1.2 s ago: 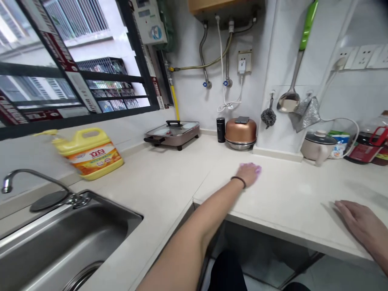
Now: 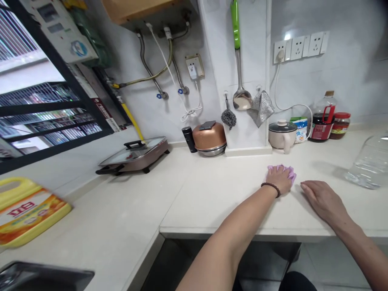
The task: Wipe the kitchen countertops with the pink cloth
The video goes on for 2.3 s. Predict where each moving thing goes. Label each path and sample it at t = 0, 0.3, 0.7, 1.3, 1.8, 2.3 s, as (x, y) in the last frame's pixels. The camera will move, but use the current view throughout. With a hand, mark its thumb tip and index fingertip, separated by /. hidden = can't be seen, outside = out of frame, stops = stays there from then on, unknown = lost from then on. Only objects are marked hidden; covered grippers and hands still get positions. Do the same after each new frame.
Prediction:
pink cloth: (287, 172) (247, 171) (187, 185) (281, 189) (300, 168) (241, 161)
left hand: (294, 177)/(291, 169) (252, 173)/(252, 169) (188, 188)/(189, 180) (289, 199)/(288, 186) (304, 172)/(304, 166) (242, 163)/(242, 157)
right hand: (303, 187)/(300, 187) (306, 186)/(304, 188) (305, 186)/(303, 187) (313, 184)/(307, 173) stops

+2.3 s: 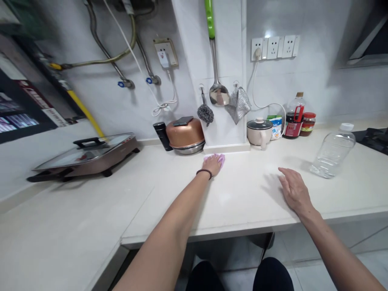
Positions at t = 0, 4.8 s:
pink cloth: (219, 159) (171, 166)
left hand: (221, 161)/(221, 155) (176, 164)/(176, 162)

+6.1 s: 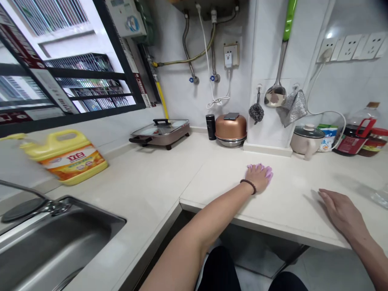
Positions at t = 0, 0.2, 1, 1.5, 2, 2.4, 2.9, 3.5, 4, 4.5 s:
pink cloth: (265, 171) (278, 178) (273, 185) (273, 185) (268, 175) (269, 170) (267, 157) (259, 168) (270, 164) (276, 170)
left hand: (271, 176)/(268, 168) (281, 183)/(282, 175) (264, 158)/(268, 152) (270, 170)/(265, 170) (262, 155)/(259, 159) (264, 153)/(263, 151) (259, 151)/(258, 148) (253, 146)/(257, 143) (258, 155)/(253, 138) (263, 158)/(258, 142)
right hand: (321, 193)/(318, 193) (322, 193)/(318, 194) (322, 194)/(319, 192) (278, 164)/(276, 159) (276, 183)/(282, 184) (271, 164)/(271, 163) (280, 142)/(282, 141) (272, 157)/(256, 167) (290, 154)/(288, 155) (296, 155)/(296, 159)

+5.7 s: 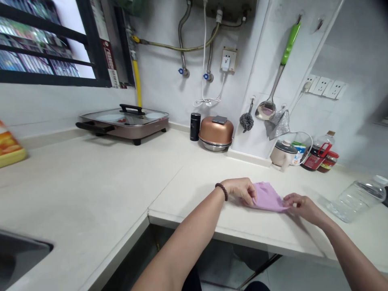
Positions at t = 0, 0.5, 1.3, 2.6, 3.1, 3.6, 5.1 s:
pink cloth: (267, 198) (262, 197) (263, 197) (272, 184) (285, 187) (297, 190) (295, 193)
left hand: (252, 209)/(254, 203) (256, 181)/(254, 178) (249, 176)/(254, 174) (258, 182)/(262, 178) (248, 169)/(253, 165) (243, 167)/(247, 164) (252, 177)/(252, 170)
right hand: (287, 208)/(285, 206) (263, 198)/(267, 205) (264, 195)/(262, 186) (269, 182)/(267, 176) unknown

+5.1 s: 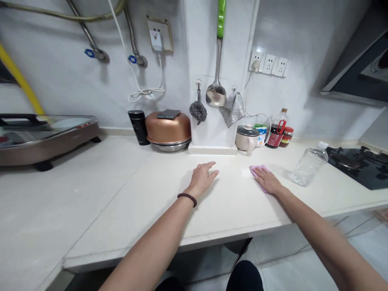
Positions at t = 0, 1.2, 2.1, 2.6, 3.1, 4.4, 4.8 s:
pink cloth: (259, 175) (266, 185) (258, 179) (260, 180) (221, 186) (210, 163) (265, 168)
clear plastic bottle: (309, 165) (267, 149) (223, 174) (225, 171) (192, 151) stops
left hand: (216, 171)/(216, 164) (227, 176)/(214, 152) (205, 179)/(219, 162) (212, 181)/(219, 160) (199, 161)/(181, 149) (197, 163)/(179, 154) (198, 163)/(181, 153)
right hand: (255, 176)/(253, 169) (258, 152)/(272, 141) (256, 176)/(255, 170) (256, 177)/(254, 170) (215, 193)/(211, 182) (205, 163)/(203, 161) (262, 166)/(261, 166)

